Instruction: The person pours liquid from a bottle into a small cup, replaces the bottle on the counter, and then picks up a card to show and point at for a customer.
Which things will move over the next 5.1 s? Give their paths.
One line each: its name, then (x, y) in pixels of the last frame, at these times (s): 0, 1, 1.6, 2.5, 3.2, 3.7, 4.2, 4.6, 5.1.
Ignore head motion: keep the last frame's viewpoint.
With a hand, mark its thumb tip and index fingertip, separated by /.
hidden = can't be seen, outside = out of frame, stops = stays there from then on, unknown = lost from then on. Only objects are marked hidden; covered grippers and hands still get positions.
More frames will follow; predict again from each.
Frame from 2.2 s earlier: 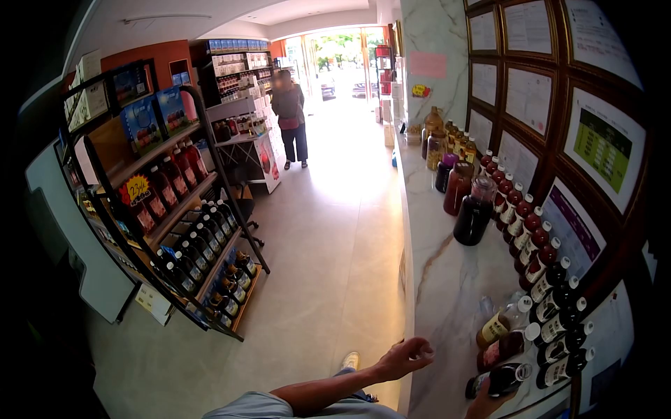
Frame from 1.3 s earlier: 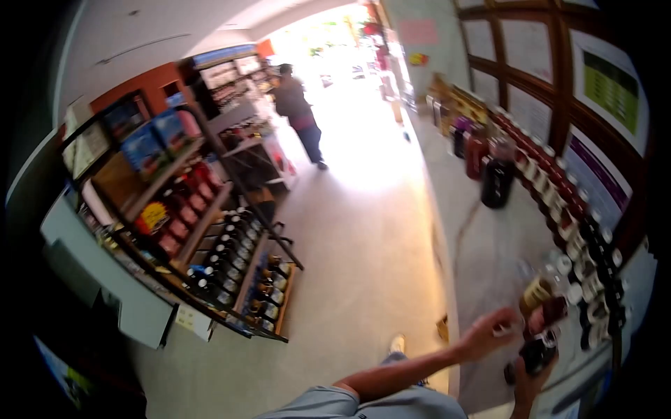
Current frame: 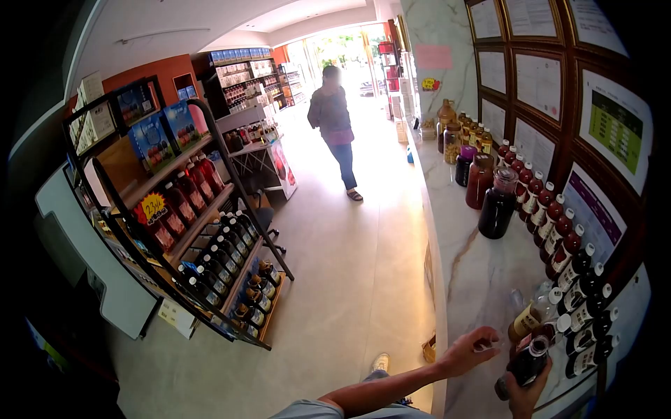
dark juice bottle: (526, 365) (524, 371) (525, 374) (529, 373) (525, 377) (528, 377) (526, 379) (531, 377) (541, 369)
small clear plastic cup: (485, 345) (488, 350) (488, 351) (499, 353) (498, 359) (501, 361) (495, 364) (482, 364) (514, 362)
left hand: (495, 351)/(495, 336) (497, 356)/(497, 342) (498, 357)/(498, 345) (505, 362)/(512, 343) (503, 369)/(512, 349) (503, 371)/(511, 351) (500, 371)/(505, 352) (489, 372)/(498, 355) (512, 370)/(523, 357)
right hand: (511, 376)/(542, 353) (508, 384)/(543, 357) (508, 388)/(543, 361) (512, 387)/(548, 365) (509, 390)/(544, 368) (515, 391)/(548, 367) (510, 395)/(544, 370) (515, 384)/(546, 372) (525, 374)/(553, 372)

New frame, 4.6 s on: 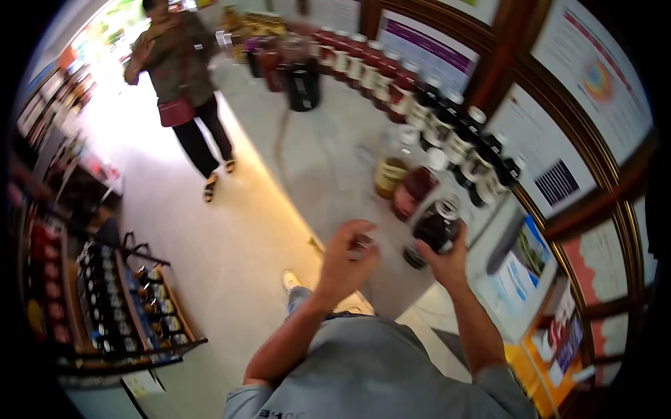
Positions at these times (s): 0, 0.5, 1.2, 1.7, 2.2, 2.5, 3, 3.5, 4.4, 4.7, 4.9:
dark juice bottle: (435, 228) (431, 214) (440, 208) (442, 210) (445, 210) (444, 199) (447, 204) (448, 204) (449, 202) (439, 210) (439, 210)
small clear plastic cup: (360, 245) (400, 224) (437, 216) (442, 213) hidden hidden hidden hidden hidden hidden hidden
white bottle cap: hidden hidden hidden (483, 190) (470, 190) (462, 188) stops
left hand: (376, 249)/(371, 227) (404, 233)/(408, 213) (459, 221)/(440, 190) (460, 219)/(445, 192) (459, 219)/(445, 192) (455, 216)/(443, 196) (458, 216)/(445, 192) (457, 216)/(445, 190) (456, 216)/(444, 191) (375, 253)/(357, 232) (296, 256)/(282, 248)
right hand: (420, 244)/(450, 216) (424, 226)/(459, 210) (443, 239)/(448, 221) (476, 199)/(480, 189) (473, 201)/(475, 183) (471, 200)/(470, 184) (464, 205)/(473, 188) (464, 206)/(473, 191) (459, 201)/(469, 184) (404, 215)/(420, 189) (311, 199)/(323, 169)

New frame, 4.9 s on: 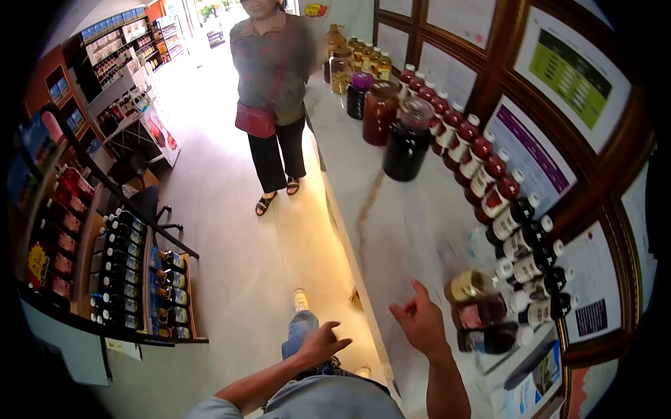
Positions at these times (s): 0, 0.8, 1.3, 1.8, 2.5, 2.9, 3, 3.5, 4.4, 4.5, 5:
small clear plastic cup: hidden (224, 195) (239, 150) hidden hidden hidden hidden (246, 125) hidden hidden hidden
left hand: (350, 341)/(336, 324) (234, 187)/(228, 192) (247, 145)/(241, 151) (249, 130)/(244, 137) (252, 123)/(248, 131) (254, 125)/(249, 134) (253, 128)/(248, 136) (253, 122)/(248, 127) (249, 132)/(245, 138) (248, 134)/(244, 139) (249, 128)/(245, 132)
right hand: (394, 307)/(414, 279) (313, 69)/(320, 61) (307, 68)/(317, 59) (319, 59)/(325, 51) (318, 68)/(326, 61) (317, 70)/(320, 68) (310, 73)/(313, 74) (281, 97)/(288, 99) (273, 107)/(283, 109) (275, 102)/(288, 96) (258, 83)/(258, 87)

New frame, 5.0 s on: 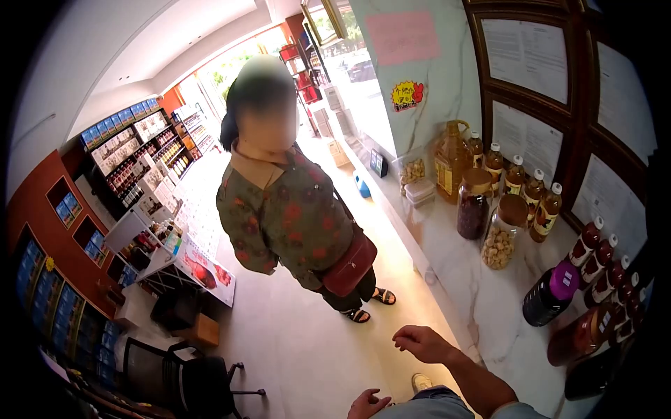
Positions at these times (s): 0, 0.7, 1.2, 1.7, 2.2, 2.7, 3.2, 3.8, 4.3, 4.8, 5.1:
small clear plastic cup: hidden (372, 400) (373, 398) (373, 396) (374, 393) outside hidden hidden hidden hidden hidden
left hand: (389, 398)/(376, 390) (387, 399)/(374, 392) (366, 383)/(366, 368) (380, 389)/(372, 384) (390, 396)/(380, 382) outside unknown
right hand: (399, 340)/(396, 340) (434, 316)/(435, 314) (422, 379)/(390, 374) (439, 346)/(392, 358) (418, 364)/(393, 355) outside unknown

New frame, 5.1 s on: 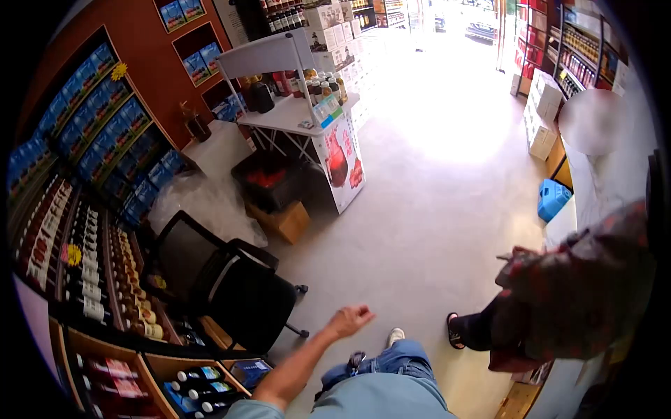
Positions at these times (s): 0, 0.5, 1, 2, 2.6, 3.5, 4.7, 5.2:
printed promotional card: hidden (305, 124) (306, 122) (364, 128) (490, 158) (555, 166) stops
printed promotional card: hidden hidden hidden (307, 87) hidden hidden (302, 119) (292, 131)
left hand: (370, 315)/(365, 315) (301, 139)/(299, 144) (304, 122)/(299, 126) (367, 115)/(367, 130) (472, 166)/(472, 176) (491, 156)/(491, 167) (294, 112)/(292, 118) (284, 121)/(287, 124)
right hand: (435, 397)/(440, 393) (414, 336)/(418, 340) (372, 318)/(379, 324) (377, 139)/(374, 143) (492, 182)/(487, 183) (511, 205)/(497, 200) (397, 170)/(391, 174) (381, 159)/(376, 167)

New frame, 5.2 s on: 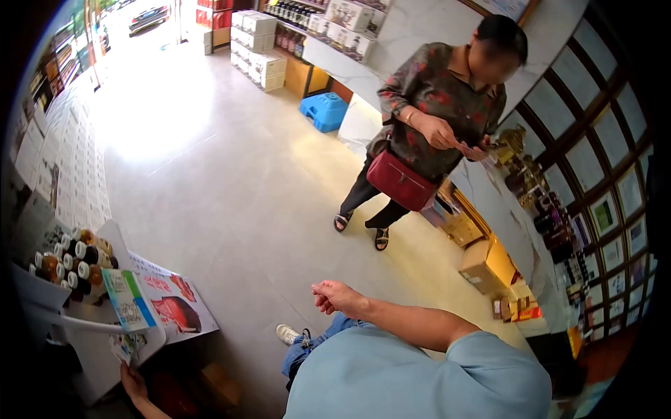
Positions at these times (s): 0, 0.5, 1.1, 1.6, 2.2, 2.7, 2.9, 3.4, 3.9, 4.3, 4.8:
printed promotional card: (126, 348) (126, 336) (190, 300) (357, 177) (380, 164) (347, 161) (348, 161) (345, 155) (346, 155) stops
left hand: (121, 360)/(125, 357) (126, 358)/(129, 356) (199, 321)/(201, 308) (366, 191)/(371, 193) (403, 151)/(398, 154) (375, 149)/(376, 159) (374, 140)/(376, 154) (378, 130)/(377, 147) (387, 128)/(386, 147) (381, 133)/(380, 149) (392, 132)/(393, 149)
right hand: (315, 286)/(317, 296) (334, 285)/(332, 293) (254, 302)/(242, 291) (388, 168)/(373, 163) (414, 156)/(400, 151) (406, 185)/(399, 168) (405, 185)/(402, 166) (418, 192)/(414, 177) (447, 206)/(433, 190) (452, 196)/(427, 182) (490, 196)/(465, 186)

